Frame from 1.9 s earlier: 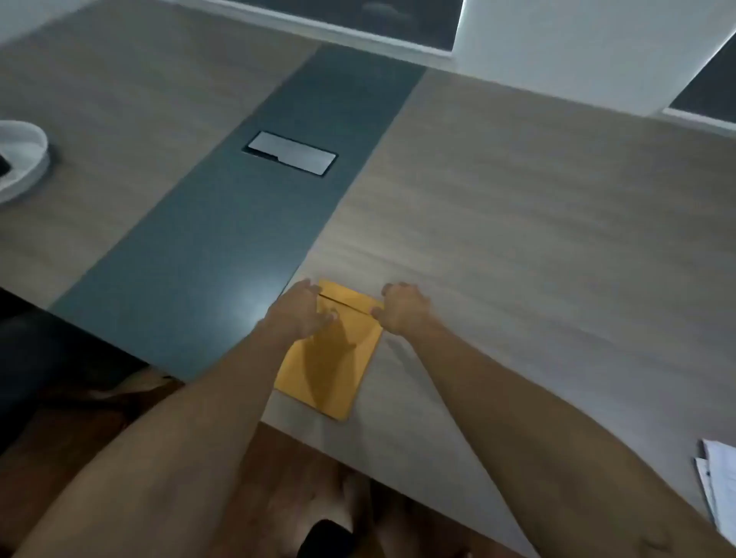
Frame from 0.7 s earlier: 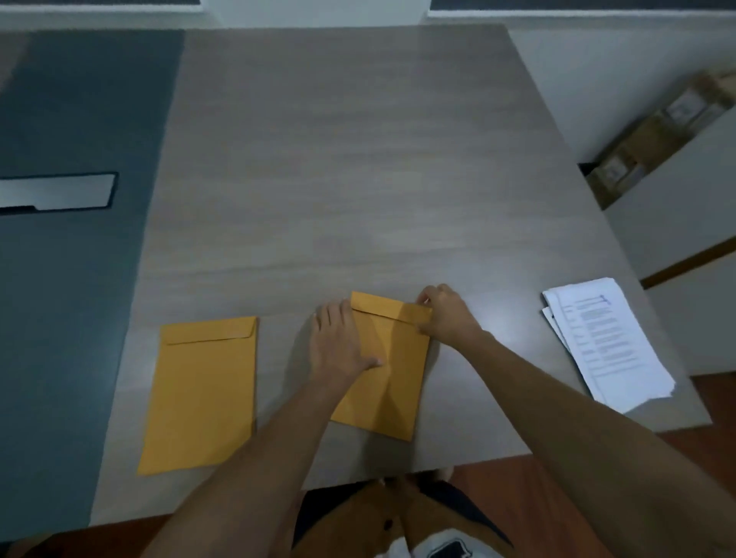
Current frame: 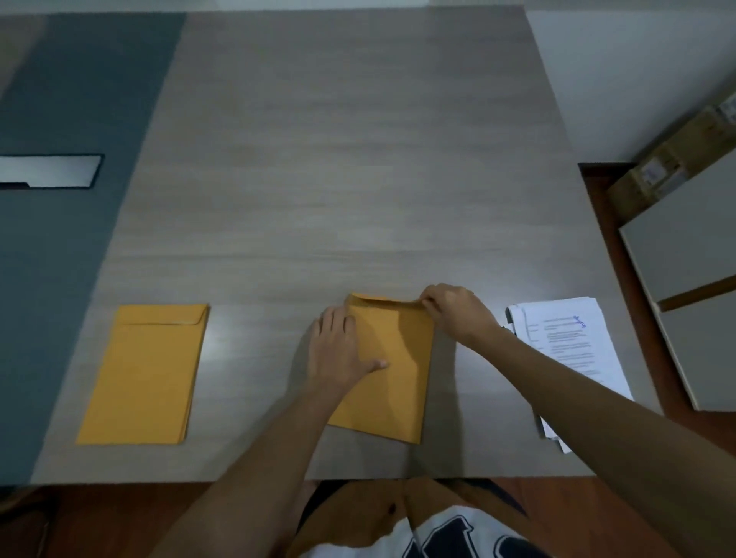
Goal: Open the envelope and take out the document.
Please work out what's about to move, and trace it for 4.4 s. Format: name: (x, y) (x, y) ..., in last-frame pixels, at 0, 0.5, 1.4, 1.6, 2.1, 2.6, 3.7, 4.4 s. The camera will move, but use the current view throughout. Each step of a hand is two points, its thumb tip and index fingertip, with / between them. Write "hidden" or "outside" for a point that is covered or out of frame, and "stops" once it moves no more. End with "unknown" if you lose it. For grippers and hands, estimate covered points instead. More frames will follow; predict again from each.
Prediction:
white text document sheets: (575, 354) (575, 354) (575, 354) (568, 366) (565, 365) (568, 367) (573, 368) (473, 293)
left hand: (390, 360)/(348, 314) (391, 362)/(367, 297) (546, 359)/(526, 345) (542, 353)/(520, 327) (547, 347)/(527, 319) (548, 337)/(545, 322) (566, 334)/(564, 320) (439, 291)/(431, 277)
right hand: (427, 299)/(424, 299) (431, 294)/(430, 290) (586, 349)/(622, 346) (579, 368)/(619, 355) (578, 367)/(620, 350) (578, 367)/(620, 350) (583, 364)/(622, 351) (503, 309)/(509, 299)

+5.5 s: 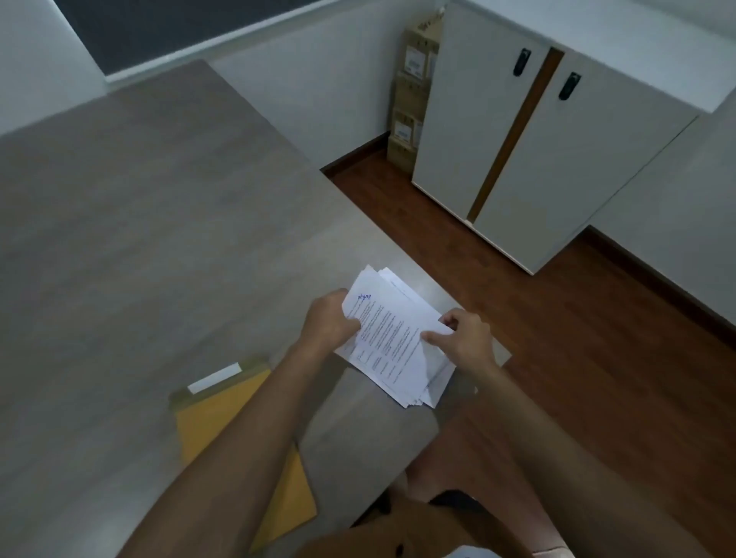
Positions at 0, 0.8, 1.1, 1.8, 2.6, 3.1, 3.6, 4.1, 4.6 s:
white text document sheets: (392, 336) (405, 341) (406, 343) (403, 340) (401, 338) (403, 338) (324, 330) (222, 425) (220, 431)
left hand: (352, 324)/(352, 311) (388, 332)/(371, 300) (387, 327)/(375, 300) (378, 319)/(365, 307) (387, 319)/(368, 289) (379, 313)/(378, 305) (287, 332)/(282, 321) (182, 468)/(167, 441) (190, 472)/(172, 457)
right hand: (420, 336)/(438, 332) (430, 340)/(446, 328) (430, 340)/(446, 327) (433, 338)/(449, 326) (431, 340)/(448, 327) (432, 337)/(450, 323) (359, 322)/(372, 308) (259, 402)/(265, 384) (251, 434)/(262, 412)

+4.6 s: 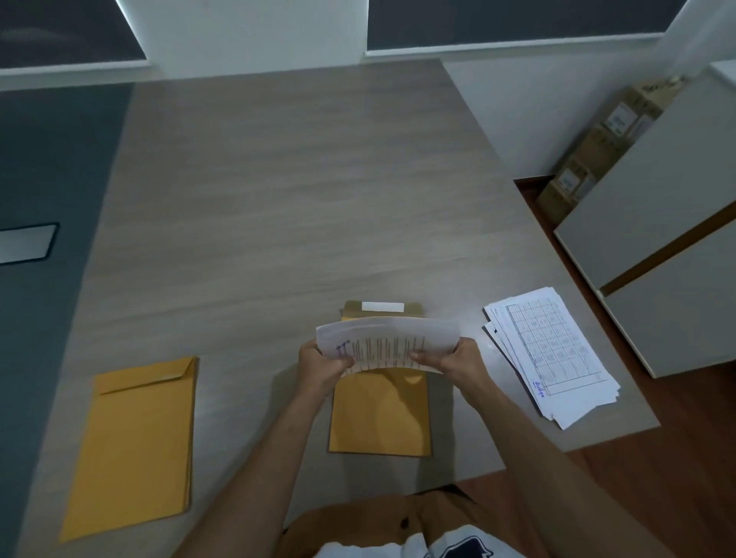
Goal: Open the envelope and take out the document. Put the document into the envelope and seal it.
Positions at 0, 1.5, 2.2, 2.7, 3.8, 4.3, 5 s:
yellow paper envelope: (381, 389) (363, 391) (347, 374) (365, 360) (353, 368) stops
white text document sheets: (386, 345) (431, 294) (419, 314) (427, 316) hidden hidden hidden
white adhesive backing strip: (383, 306) (383, 306) (383, 306) (383, 306) (383, 306) (383, 306) (407, 316)
left hand: (354, 364)/(349, 345) (375, 364)/(363, 314) (410, 384)/(369, 301) (424, 375)/(391, 289) (407, 363)/(376, 316) (404, 353)/(376, 296) (411, 379)/(381, 293)
right hand: (411, 360)/(420, 349) (442, 286)/(450, 278) (427, 305)/(427, 301) (415, 313)/(415, 305) (412, 324)/(409, 326) (411, 318)/(409, 311) (428, 345)/(412, 347)

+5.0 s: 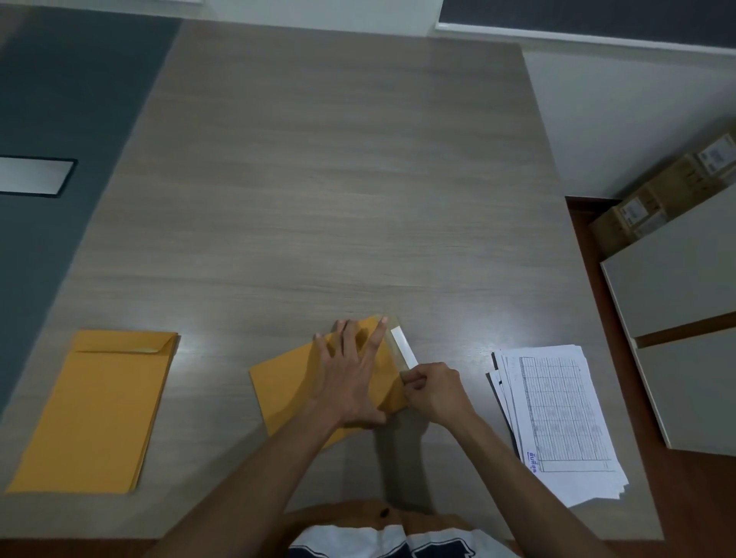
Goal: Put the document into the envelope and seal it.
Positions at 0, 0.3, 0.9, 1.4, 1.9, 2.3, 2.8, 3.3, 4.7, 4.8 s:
yellow paper envelope: (328, 385) (329, 381) (331, 383) (331, 382) (335, 384) (355, 373) (345, 375) stops
white adhesive backing strip: (404, 347) (406, 348) (404, 350) (406, 351) (416, 322) (449, 300) stops
left hand: (391, 417)/(380, 316) (392, 414)/(383, 315) (390, 377)/(381, 327) (392, 377)/(385, 318) (393, 362)/(374, 310) (372, 327)/(339, 294) (351, 324)/(349, 273) (308, 353)/(327, 327) (333, 350)/(329, 319) (335, 351)/(327, 315)
right hand: (419, 383)/(402, 380) (407, 379)/(402, 381) (403, 345)/(402, 331) (399, 333)/(399, 324) (433, 307)/(433, 304) (474, 303)/(470, 296) (382, 327)/(393, 288) (363, 345)/(365, 319) (397, 350)/(395, 342) (393, 347)/(393, 336)

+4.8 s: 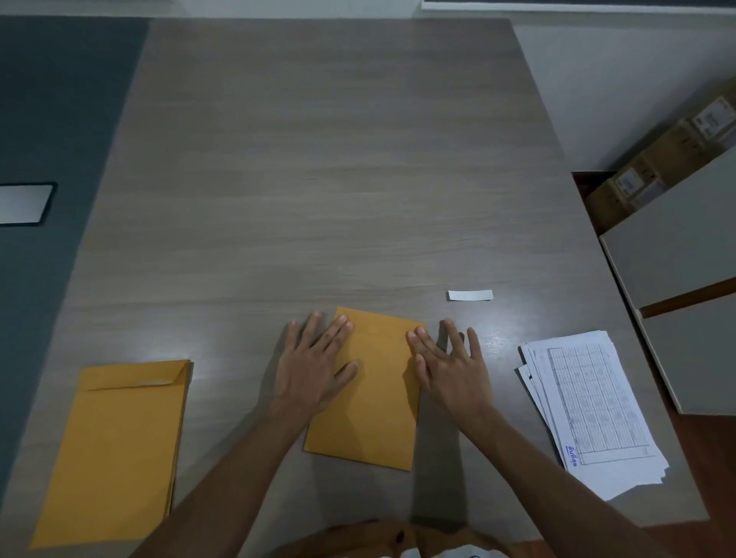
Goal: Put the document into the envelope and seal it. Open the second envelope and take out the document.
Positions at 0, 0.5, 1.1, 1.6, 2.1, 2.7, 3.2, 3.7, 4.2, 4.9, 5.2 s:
yellow paper envelope: (370, 388) (373, 322) (371, 285) stops
yellow paper envelope: (117, 451) (117, 451) (117, 451) (117, 451) (167, 439) (312, 468) (344, 471) (347, 464) stops
left hand: (359, 362)/(345, 325) (372, 346)/(340, 267) (370, 308)/(337, 239) (280, 349)/(241, 322) (209, 441)/(173, 418) (345, 477)/(330, 455) (382, 447)/(371, 382) (449, 421)/(437, 397) (565, 406)/(540, 373) (563, 385)/(552, 361) (588, 392)/(579, 374)
right hand: (419, 352)/(416, 340) (398, 344)/(402, 264) (397, 304)/(396, 234) (322, 346)/(321, 316) (274, 405)/(278, 375) (394, 414)/(387, 404) (431, 408)/(425, 400) (491, 396)/(497, 383) (602, 405)/(638, 386) (595, 409)/(633, 385) (596, 409)/(634, 387)

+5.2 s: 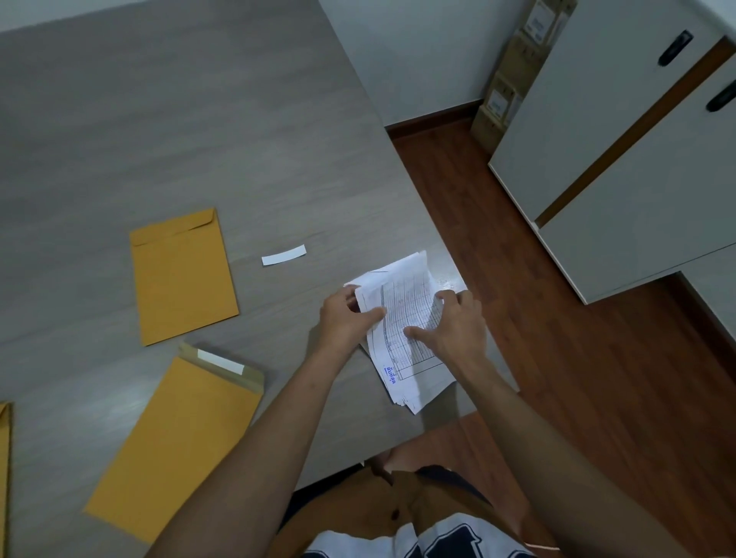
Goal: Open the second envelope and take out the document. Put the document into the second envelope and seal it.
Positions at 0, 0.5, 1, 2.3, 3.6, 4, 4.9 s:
yellow paper envelope: (176, 446) (176, 446) (176, 446) (176, 446) (182, 445) (174, 441) (178, 423)
white document sheets with printed table: (407, 327) (408, 325) (289, 273) (186, 415) (271, 357) (261, 359) (252, 373)
left hand: (386, 313)/(374, 300) (379, 304)/(376, 295) (259, 293)/(251, 272) (155, 438)/(135, 422) (221, 436)/(203, 369) (223, 435)/(199, 352) (239, 439)/(198, 343)
right hand: (404, 327)/(440, 296) (403, 322)/(439, 293) (337, 291)/(352, 276) (204, 417)/(212, 377) (276, 344)/(284, 331) (256, 352)/(259, 339) (244, 358)/(246, 366)

